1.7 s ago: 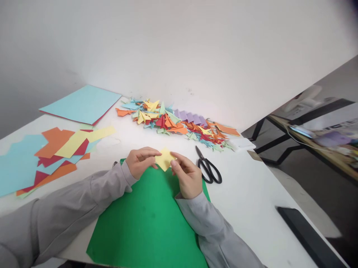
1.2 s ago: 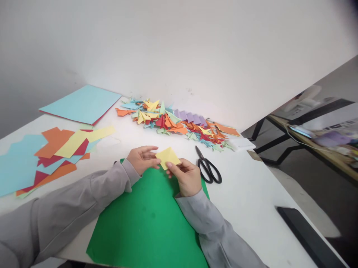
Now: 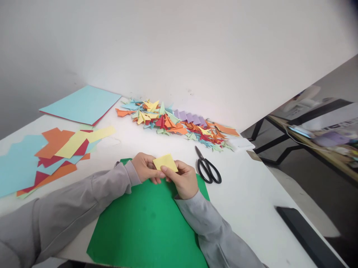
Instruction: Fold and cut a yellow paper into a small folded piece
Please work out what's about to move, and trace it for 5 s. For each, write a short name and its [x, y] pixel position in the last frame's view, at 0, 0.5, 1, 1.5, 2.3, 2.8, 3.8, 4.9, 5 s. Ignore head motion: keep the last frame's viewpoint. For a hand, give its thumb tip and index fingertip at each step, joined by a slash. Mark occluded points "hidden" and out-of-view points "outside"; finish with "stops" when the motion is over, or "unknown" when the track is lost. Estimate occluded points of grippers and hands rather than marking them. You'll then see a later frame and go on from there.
small folded yellow paper: [166, 163] [164, 161] [162, 162] [163, 158] [163, 170] [161, 173] [161, 175] [166, 175] [166, 173]
left hand: [168, 178]/[166, 173] [166, 174]/[164, 171] [166, 172]/[162, 169] [163, 162]/[159, 150] [165, 162]/[163, 163] [163, 165]/[161, 171] [164, 164]/[161, 166] [167, 172]/[166, 173] [167, 169]/[166, 170]
right hand: [162, 167]/[168, 173] [162, 168]/[166, 176] [172, 159]/[166, 175] [175, 159]/[170, 165] [169, 162]/[170, 161] [166, 167]/[166, 169] [165, 167]/[169, 172] [166, 165]/[167, 167] [168, 163]/[169, 165]

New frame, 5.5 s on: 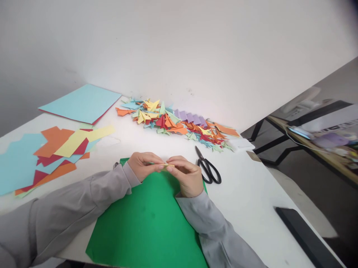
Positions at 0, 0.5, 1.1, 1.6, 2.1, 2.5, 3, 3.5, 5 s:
small folded yellow paper: [167, 165] [163, 160] stops
left hand: [166, 167]/[167, 165] [161, 164]/[165, 163] [162, 165]/[167, 161] [164, 167]/[165, 164] [164, 169]/[163, 165] [166, 163]/[152, 157] [166, 168]/[150, 159] [166, 172]/[151, 161] [163, 167]/[149, 157]
right hand: [167, 167]/[168, 165] [165, 166]/[164, 159] [164, 168]/[166, 159] [165, 167]/[166, 165] [166, 166]/[166, 161] [164, 167]/[166, 155] [167, 163]/[165, 164] [162, 167]/[163, 171] [162, 166]/[163, 171]

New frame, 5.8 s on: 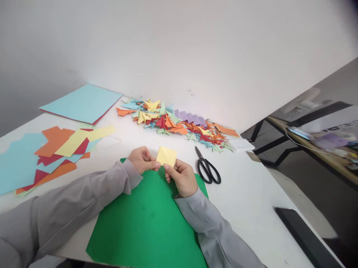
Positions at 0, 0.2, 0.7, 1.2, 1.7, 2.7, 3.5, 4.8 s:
small folded yellow paper: [166, 156] [168, 156] [169, 155] [164, 153] [163, 155] [158, 161] [160, 162] [166, 156]
left hand: [163, 164]/[148, 156] [162, 163]/[149, 157] [160, 162]/[153, 155] [162, 160]/[151, 154] [164, 163]/[152, 155] [163, 166]/[156, 160] [164, 159]/[159, 161] [164, 162]/[163, 159]
right hand: [163, 164]/[166, 170] [165, 163]/[167, 170] [166, 163]/[169, 170] [168, 161]/[168, 170] [166, 162]/[168, 171] [160, 167]/[162, 176] [162, 166]/[165, 176] [167, 163]/[170, 170]

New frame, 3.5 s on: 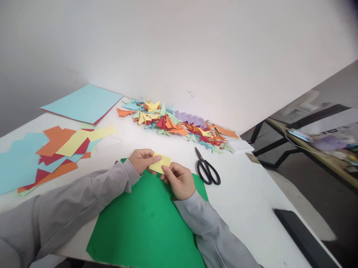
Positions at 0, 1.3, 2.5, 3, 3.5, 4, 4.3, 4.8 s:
small folded yellow paper: [160, 163] [166, 157] [161, 164] [167, 161] [163, 170] [161, 174] stops
left hand: [164, 159]/[159, 161] [164, 163]/[163, 159] [166, 177]/[163, 170] [165, 166]/[159, 159] [165, 164]/[164, 163] [164, 165]/[163, 165] [162, 165]/[164, 167] [163, 165]/[161, 168]
right hand: [162, 166]/[165, 177] [167, 163]/[170, 170] [165, 166]/[169, 174] [164, 166]/[170, 175] [164, 165]/[170, 172] [161, 167]/[168, 175] stops

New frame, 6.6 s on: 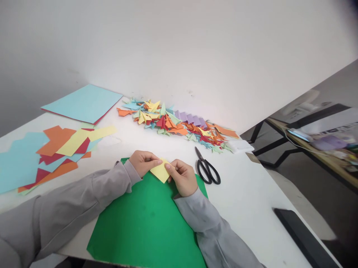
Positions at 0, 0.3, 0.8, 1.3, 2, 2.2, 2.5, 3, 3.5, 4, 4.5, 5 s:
small folded yellow paper: [162, 170] [163, 171] [162, 184] [166, 176] [165, 178] [165, 177] [162, 182] [163, 177] [159, 170] [157, 183] [163, 176] [167, 165]
left hand: [165, 163]/[162, 165] [166, 166]/[160, 169] [164, 177]/[156, 181] [165, 168]/[163, 172] [165, 168]/[161, 173] [165, 168]/[165, 169] [165, 172]/[160, 176] [169, 167]/[153, 169] [164, 162]/[163, 167] [165, 173]/[162, 178] [166, 162]/[158, 168] [167, 178]/[169, 152]
right hand: [166, 163]/[168, 172] [166, 163]/[169, 171] [160, 171]/[164, 175] [169, 163]/[169, 169] [165, 165]/[174, 174] [168, 163]/[176, 174] [161, 168]/[170, 176] [167, 163]/[174, 175] [164, 166]/[169, 176] [161, 171]/[167, 181] [169, 162]/[173, 175] [177, 155]/[177, 168]

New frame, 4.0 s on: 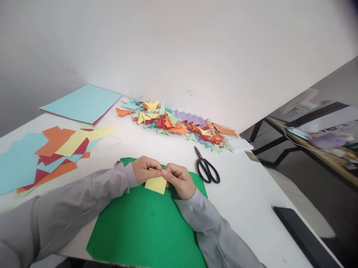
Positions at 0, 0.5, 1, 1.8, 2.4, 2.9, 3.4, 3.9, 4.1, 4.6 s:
small folded yellow paper: [156, 183] [162, 175] [166, 165] [164, 161] [165, 161] [163, 159] [163, 152] [164, 141] stops
left hand: [164, 173]/[161, 177] [165, 161]/[158, 168] [166, 178]/[168, 152] [163, 156]/[163, 156] [165, 170]/[165, 154] [164, 170]/[165, 154] [164, 160]/[162, 147] [162, 150]/[159, 139] [162, 151]/[160, 141] [160, 148]/[159, 145]
right hand: [161, 171]/[166, 181] [169, 162]/[173, 175] [176, 155]/[177, 167] [170, 161]/[175, 157] [168, 163]/[170, 156] [167, 162]/[167, 158] [166, 156]/[167, 152] [165, 150]/[165, 148] [166, 150]/[165, 148] [161, 150]/[163, 146]

